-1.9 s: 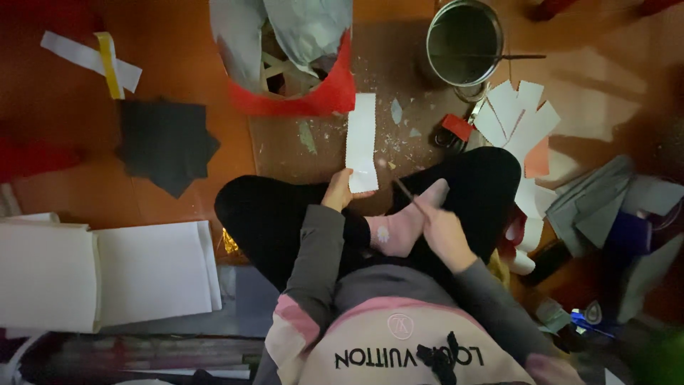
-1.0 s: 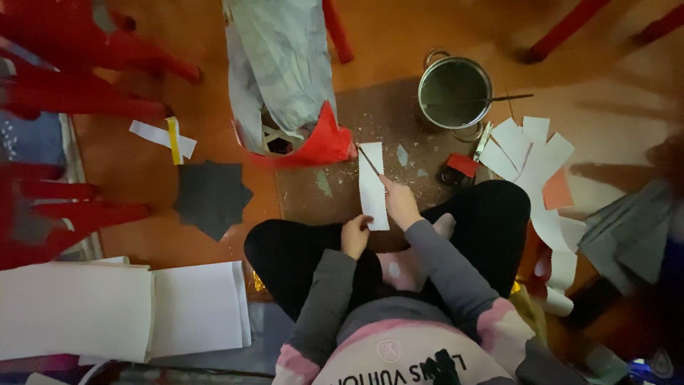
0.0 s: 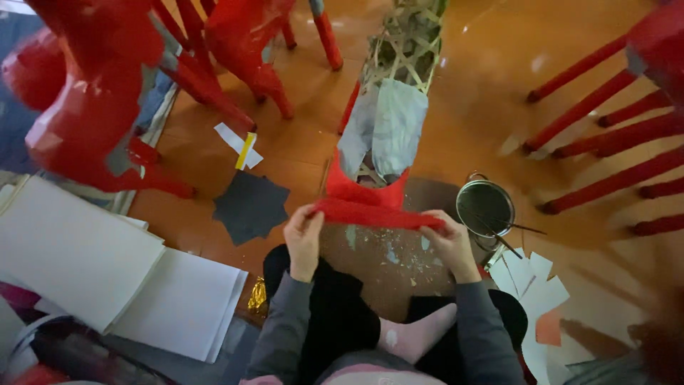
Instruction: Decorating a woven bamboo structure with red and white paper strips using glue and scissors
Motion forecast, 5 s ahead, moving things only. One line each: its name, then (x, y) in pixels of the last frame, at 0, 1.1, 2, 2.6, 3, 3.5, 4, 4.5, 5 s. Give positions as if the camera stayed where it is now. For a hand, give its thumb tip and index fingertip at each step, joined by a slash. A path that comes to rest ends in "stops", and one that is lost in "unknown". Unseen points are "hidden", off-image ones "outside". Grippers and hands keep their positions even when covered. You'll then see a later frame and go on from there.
red and white paper strip: (376, 216) (378, 182) (370, 187) (376, 176) (372, 177) (367, 175) (378, 183) (393, 170) (393, 170)
paper-covered woven bamboo frame: (389, 102) (389, 102) (389, 102) (389, 102) (393, 102) (398, 102) (398, 103) (409, 109) (409, 109)
stack of white-backed paper strips: (557, 364) (557, 364) (557, 364) (557, 364) (557, 364) (557, 364) (557, 364) (533, 359) (528, 352)
left hand: (321, 214)/(321, 208) (330, 140)/(322, 160) (335, 144)/(334, 141) (323, 151)/(327, 138) (343, 169)/(340, 148) (335, 161)/(340, 149) (349, 159)/(334, 150) (364, 264)/(364, 257) (367, 255)/(366, 255)
right hand: (419, 234)/(422, 229) (414, 193)/(407, 187) (406, 183)/(410, 168) (426, 179)/(437, 164) (401, 192)/(407, 167) (391, 190)/(406, 163) (421, 208)/(438, 180) (544, 383)/(547, 382) (541, 376)/(540, 376)

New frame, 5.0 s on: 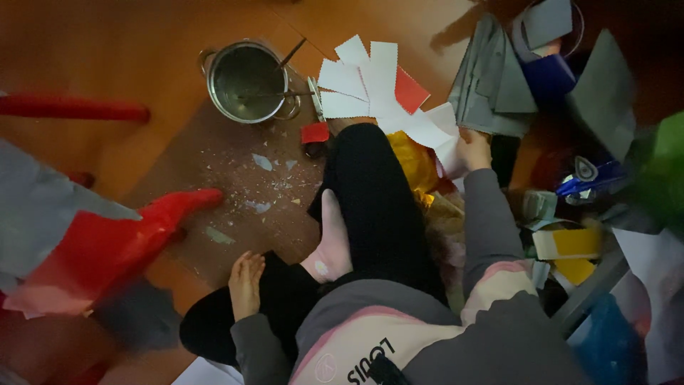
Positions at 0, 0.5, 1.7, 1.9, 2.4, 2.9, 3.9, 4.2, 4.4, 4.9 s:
stack of white-backed paper strips: (438, 128) (438, 143) (180, 329) (170, 334) (193, 318) (184, 330) (215, 306) (215, 313) (213, 317) (207, 316)
small red and white paper scrap: (314, 133) (314, 133) (314, 133) (314, 133) (314, 133) (325, 135) (299, 141) stops
black-handled pinking scissors: (314, 145) (314, 145) (314, 145) (314, 145) (314, 145) (314, 145) (314, 145) (334, 132) (331, 132) (317, 144)
left hand: (244, 260)/(249, 253) (244, 254)/(250, 248) (242, 260)/(238, 259) (243, 263)/(238, 262) (264, 268)/(258, 242) (192, 288)/(169, 276) (228, 276)/(228, 264) (230, 277)/(229, 265) (227, 279)/(230, 260) (236, 272)/(222, 257)
right hand: (460, 137)/(462, 133) (437, 163)/(448, 139) (265, 245)/(242, 231) (249, 245)/(232, 250) (230, 281)/(225, 282) (329, 161)/(334, 154) (326, 122)/(328, 117) (336, 111)/(339, 102) (333, 122)/(341, 101) (322, 137)/(339, 105)

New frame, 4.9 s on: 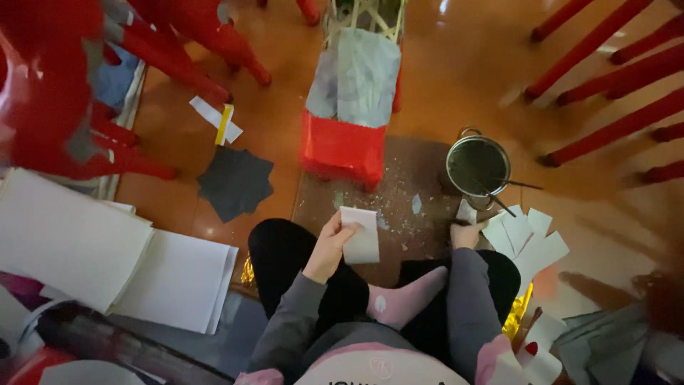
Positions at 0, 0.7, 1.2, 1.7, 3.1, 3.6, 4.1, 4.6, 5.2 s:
stack of white-backed paper strips: (360, 234) (375, 231) (376, 233) (381, 249) (372, 257) (371, 260) (378, 254) (358, 245) (387, 267)
black-handled pinking scissors: (462, 226) (415, 268) (412, 270) (409, 271) (428, 283) (427, 286) (419, 283) (407, 224) (445, 221)
left hand: (358, 228)/(354, 209) (372, 232)/(375, 200) (371, 234)/(378, 204) (376, 249)/(388, 233) (381, 242)/(389, 248) (381, 249)/(388, 252) (384, 258)/(378, 268) (368, 229)/(366, 231) (396, 247)/(397, 253)
right hand: (456, 224)/(487, 222) (419, 327)/(398, 284) (415, 322)/(395, 291) (424, 307)/(395, 293) (412, 326)/(410, 277) (419, 325)/(407, 286) (422, 307)/(400, 287) (407, 232)/(405, 219) (403, 223)/(398, 231)

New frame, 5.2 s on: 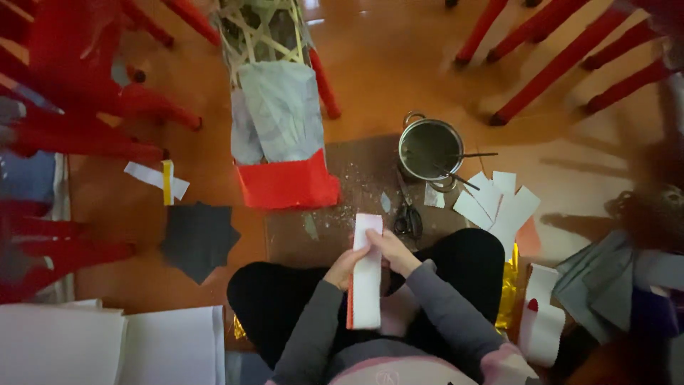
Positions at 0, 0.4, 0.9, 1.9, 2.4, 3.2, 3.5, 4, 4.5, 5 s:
thin glue brush: (456, 178) (457, 172) (425, 178) (374, 209) (390, 258) (376, 217) (379, 214) (385, 213) (395, 218) (427, 166)
stack of white-backed paper strips: (367, 271) (367, 224) (373, 220) (375, 210) stops
red and white paper strip: hidden hidden hidden (361, 224) (357, 219) (365, 227) (372, 233) (376, 232) (375, 233) (364, 220)
left hand: (369, 249)/(372, 253) (354, 250)/(353, 251) (348, 244)/(347, 242) (365, 248)/(355, 244) (359, 242)/(359, 242) (367, 256)/(361, 243) (370, 267)/(373, 261) (368, 272)/(371, 258) (370, 264)/(370, 271) (364, 260)/(367, 248)
right hand: (365, 226)/(365, 233) (438, 177)/(441, 162) (427, 193)/(428, 183) (387, 224)/(381, 216) (406, 273)/(401, 262) (391, 244)/(384, 225) (391, 244)/(388, 224) (404, 242)/(395, 225) (410, 251)/(404, 228) (440, 194)/(442, 185)

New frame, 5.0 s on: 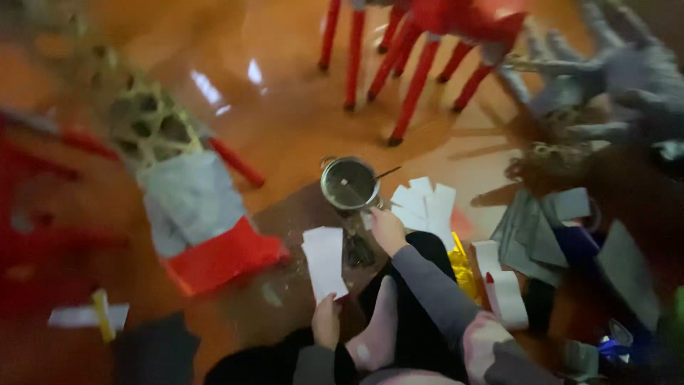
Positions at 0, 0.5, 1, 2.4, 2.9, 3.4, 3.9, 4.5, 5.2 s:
red and white paper strip: (323, 269) (317, 270) (317, 275) (269, 275) (187, 245) (203, 239) (208, 240) (207, 242) (212, 246)
left hand: (338, 307)/(336, 294) (315, 295)/(312, 289) (322, 302)/(321, 300) (242, 289)/(237, 282) (114, 284)/(85, 258) (152, 268)/(154, 249) (168, 265)/(166, 249) (164, 274)/(173, 256) (175, 278)/(187, 260)
right hand: (373, 219)/(372, 210) (341, 313)/(339, 310) (334, 296)/(324, 277) (298, 282)/(297, 267) (233, 207)/(245, 198) (249, 217)/(258, 237) (245, 224)/(250, 221) (243, 226)/(237, 210) (249, 240)/(239, 217)

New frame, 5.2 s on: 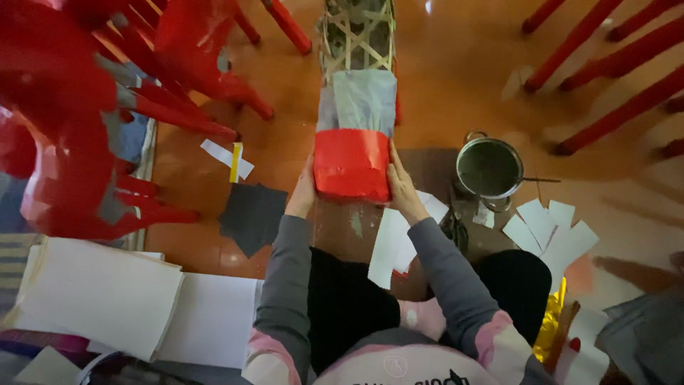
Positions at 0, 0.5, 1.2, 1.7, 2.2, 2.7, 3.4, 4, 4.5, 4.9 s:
thin glue brush: (481, 195) (488, 189) (468, 196) (456, 235) (386, 223) (416, 281) (393, 238) (401, 238) (452, 205) (486, 192)
red and white paper strip: (385, 248) (385, 248) (389, 247) (383, 245) (383, 244) (374, 234) (387, 250) (388, 250) (389, 251) (395, 249)
left hand: (310, 157)/(320, 149) (373, 249)/(364, 248) (389, 265)/(384, 257) (384, 260)/(380, 252) (395, 268)/(386, 264) (381, 248)/(374, 253) (393, 267)/(393, 268) (393, 266)/(392, 268) (393, 266)/(391, 269) (387, 257)/(387, 257)
right hand: (387, 162)/(388, 137) (469, 206)/(483, 184) (472, 217)/(463, 217) (463, 251)/(457, 247) (411, 253)/(401, 238) (427, 305)/(429, 303) (412, 261)/(402, 250) (422, 264)/(411, 247) (454, 239)/(447, 220) (424, 245)/(415, 237)

